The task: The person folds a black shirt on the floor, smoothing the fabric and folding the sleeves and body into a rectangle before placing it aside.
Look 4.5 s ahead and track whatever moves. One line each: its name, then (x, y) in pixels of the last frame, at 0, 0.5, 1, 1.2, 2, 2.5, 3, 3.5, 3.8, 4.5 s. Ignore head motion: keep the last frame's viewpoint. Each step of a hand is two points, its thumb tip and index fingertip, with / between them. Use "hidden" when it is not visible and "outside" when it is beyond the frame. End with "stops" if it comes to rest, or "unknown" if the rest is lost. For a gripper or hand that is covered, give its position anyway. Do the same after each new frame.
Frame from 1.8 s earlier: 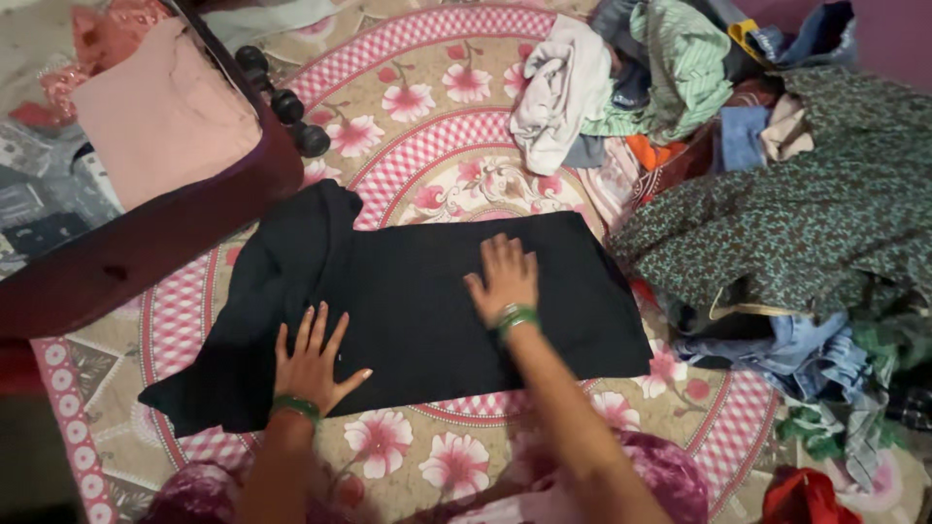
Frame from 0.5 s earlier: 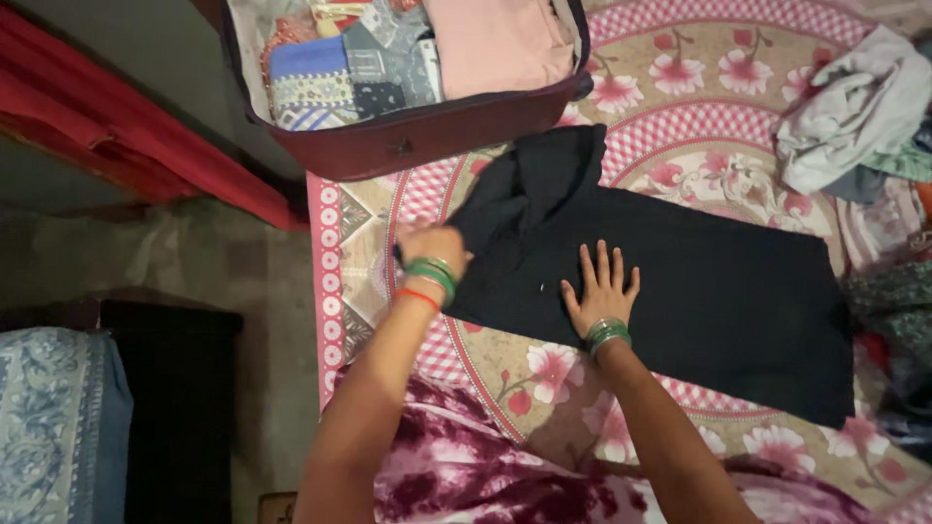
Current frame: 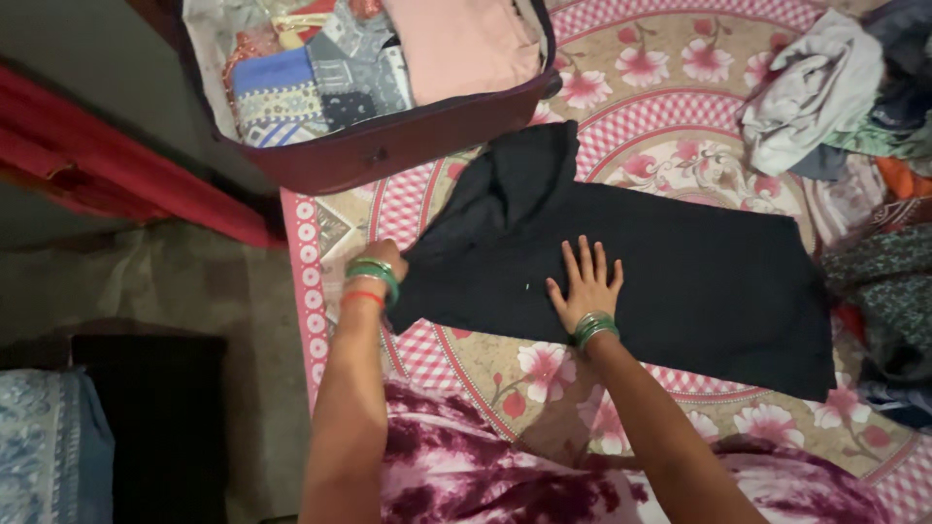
black shirt: (615, 272) (604, 270) (603, 271) (603, 270) (586, 271) (571, 282) (571, 281) (585, 282) (609, 293) (614, 328)
left hand: (409, 267)/(400, 252) (498, 245)/(483, 218) (478, 217)/(462, 203) (460, 203)/(459, 187) (502, 273)/(496, 237) (446, 236)/(425, 215) (448, 224)/(439, 212) (463, 237)/(458, 226) (457, 247)/(459, 240) (452, 358)/(416, 337)
right hand: (550, 281)/(567, 242) (549, 283)/(568, 244) (549, 284)/(567, 245) (548, 284)/(567, 245) (549, 285)/(568, 245) (767, 269)/(804, 254) (773, 257)/(786, 241) (786, 299)/(796, 283) (854, 352)/(849, 330) (796, 451)/(819, 463)

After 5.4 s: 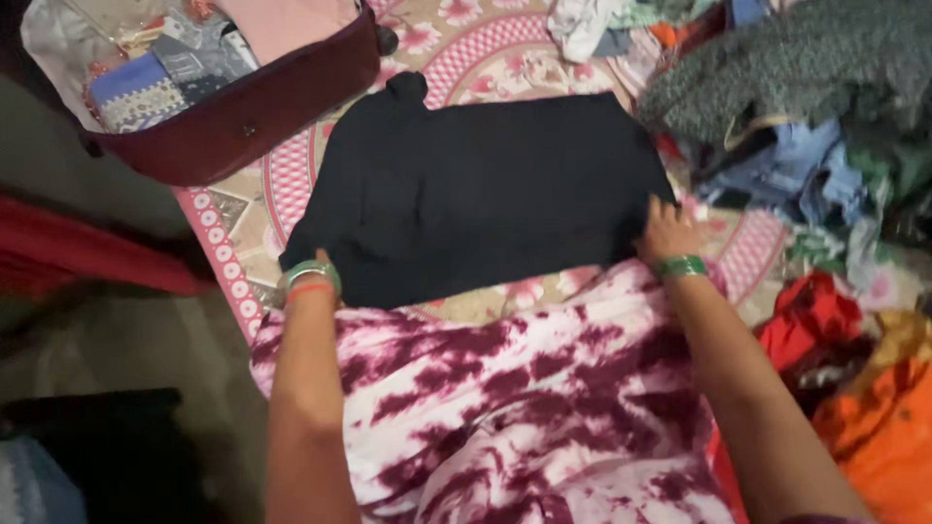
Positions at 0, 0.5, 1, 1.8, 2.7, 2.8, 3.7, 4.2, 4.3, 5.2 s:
black shirt: (473, 199) (476, 201) (476, 201) (451, 193) (453, 197) (454, 196) (452, 192) (450, 191) (450, 193) (451, 201)
left hand: (330, 264)/(318, 250) (500, 303)/(493, 292) (491, 345)/(482, 337) (348, 235)/(332, 232) (346, 251)/(326, 254) (342, 252)/(321, 247) (385, 246)/(396, 247) (372, 229)/(366, 214) stops
right hand: (626, 247)/(652, 211) (515, 336)/(530, 333) (512, 355)/(516, 351) (418, 193)/(415, 186) (401, 163)/(412, 170) (408, 179)/(422, 180) (420, 165)/(428, 163) (416, 221)/(430, 204) (416, 225)/(428, 211) (444, 214)/(446, 214)

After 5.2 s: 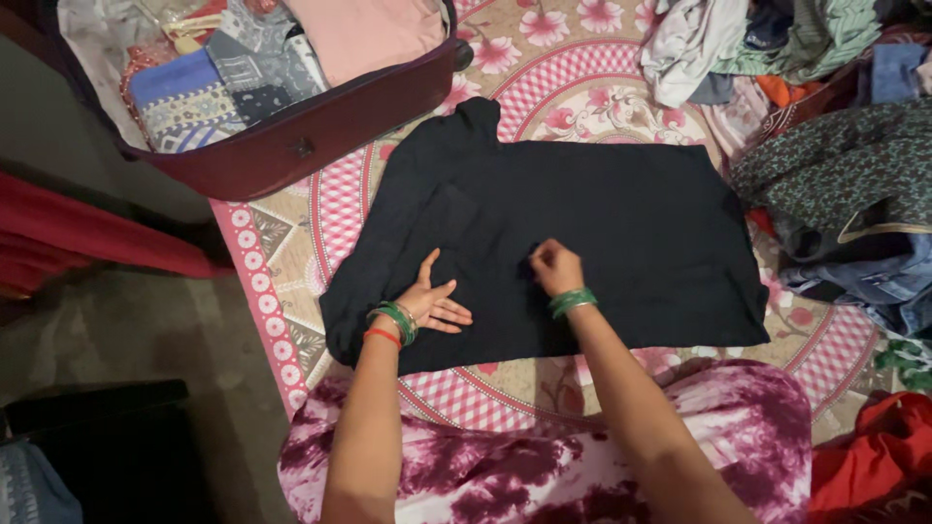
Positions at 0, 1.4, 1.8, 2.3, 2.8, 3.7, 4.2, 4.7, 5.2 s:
black shirt: (542, 250) (548, 244) (546, 249) (568, 255) (556, 256) (548, 249) (540, 258) (574, 262) (569, 267)
left hand: (453, 283)/(437, 255) (404, 261)/(403, 254) (419, 254)/(405, 251) (431, 311)/(436, 277) (426, 319)/(402, 275) (416, 335)/(386, 316) (401, 358)/(360, 328) (474, 303)/(469, 289) (476, 298)/(473, 288)
right hand: (529, 261)/(531, 260) (508, 228)/(511, 217) (537, 343)/(530, 335) (584, 338)/(581, 307) (731, 286)/(755, 269) (730, 313)/(747, 322) (734, 329)/(747, 329) (746, 289)/(752, 285) (670, 301)/(666, 290)

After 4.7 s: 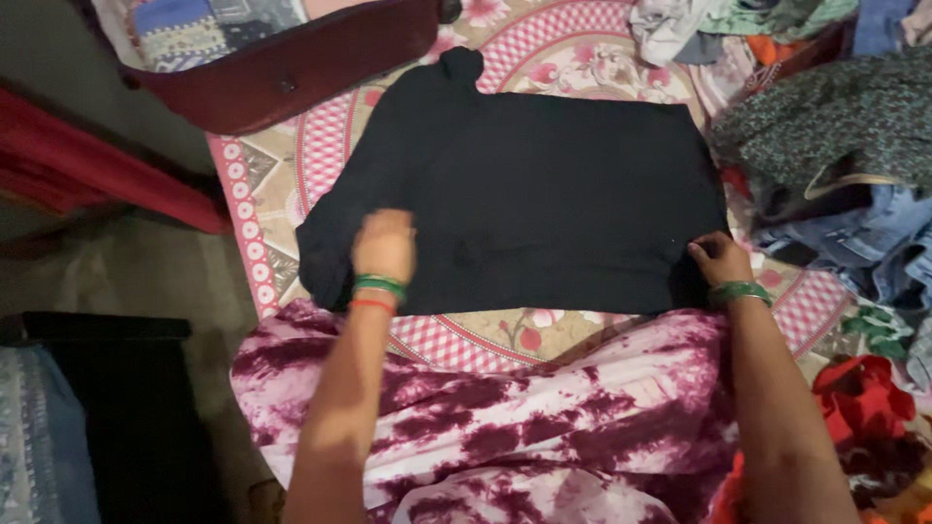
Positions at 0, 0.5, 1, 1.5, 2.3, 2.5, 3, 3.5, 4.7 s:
black shirt: (513, 204) (503, 205) (521, 201) (504, 197) (502, 187) (502, 187) (484, 191) (487, 205) (481, 231)
left hand: (408, 234)/(404, 220) (413, 231)/(411, 222) (389, 240)/(371, 244) (383, 232)/(363, 213) (325, 170)/(311, 169) (322, 160)/(315, 163) (352, 173)/(352, 153) (404, 174)/(391, 134) (353, 118)/(355, 113)
right hand: (685, 240)/(694, 238) (600, 243)/(597, 232) (484, 237)/(487, 243) (475, 241)/(482, 222) (500, 199)/(512, 165) (539, 188)/(559, 154) (513, 186)/(533, 151) (495, 153)/(507, 123) (653, 160)/(656, 154)

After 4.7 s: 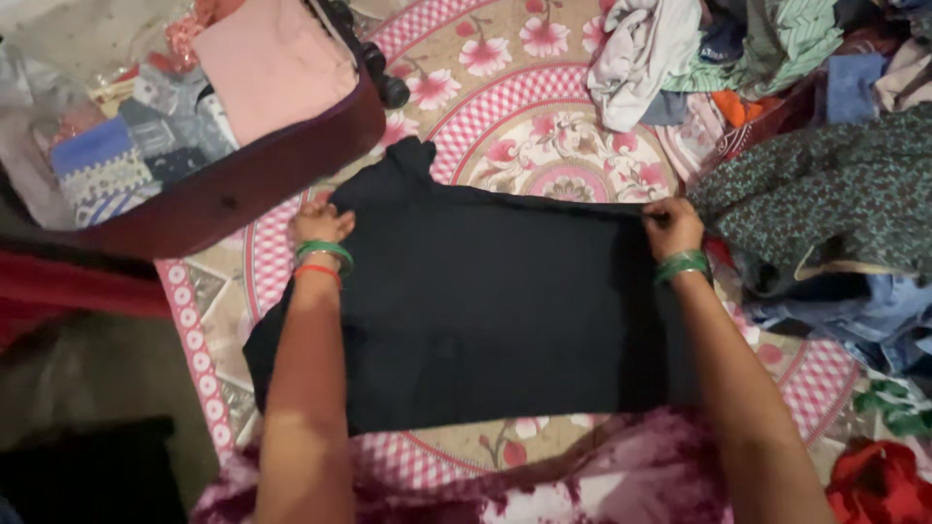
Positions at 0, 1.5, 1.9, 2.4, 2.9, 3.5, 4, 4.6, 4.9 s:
black shirt: (473, 309) (503, 307) (492, 307) (465, 330) (452, 335) (490, 346) (497, 339) (502, 356) (498, 340)
left hand: (328, 202)/(330, 195) (320, 304)/(321, 296) (338, 285)/(335, 265) (341, 299)/(335, 255) (377, 358)/(397, 346) (374, 405)/(361, 390) (430, 384)/(431, 366) (364, 381)/(363, 370) (360, 388)/(363, 378)
right hand: (649, 217)/(651, 211) (609, 295)/(608, 263) (427, 232)/(434, 210) (409, 298)/(399, 287) (408, 383)/(396, 371) (454, 394)/(451, 382) (458, 400)/(450, 379) (471, 383)/(456, 371) (473, 389)/(455, 375)

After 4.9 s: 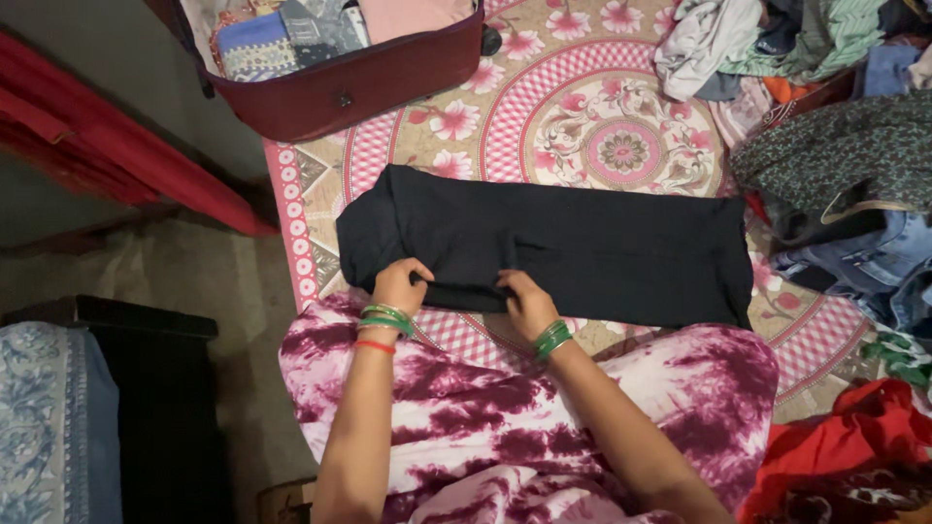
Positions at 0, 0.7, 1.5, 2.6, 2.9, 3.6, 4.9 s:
black shirt: (548, 249) (529, 242) (525, 242) (533, 244) (529, 248) (526, 274) (509, 275)
left hand: (417, 283)/(422, 275) (413, 244)/(408, 249) (418, 207)/(403, 221) (404, 244)/(421, 185) (418, 232)/(422, 200) (483, 261)/(472, 215) (593, 281)/(588, 236)
right hand: (515, 299)/(503, 281) (491, 261)/(493, 258) (504, 205)/(509, 216) (503, 229)/(501, 208) (493, 238)/(496, 201) (655, 242)/(688, 217) (711, 276)/(739, 274)

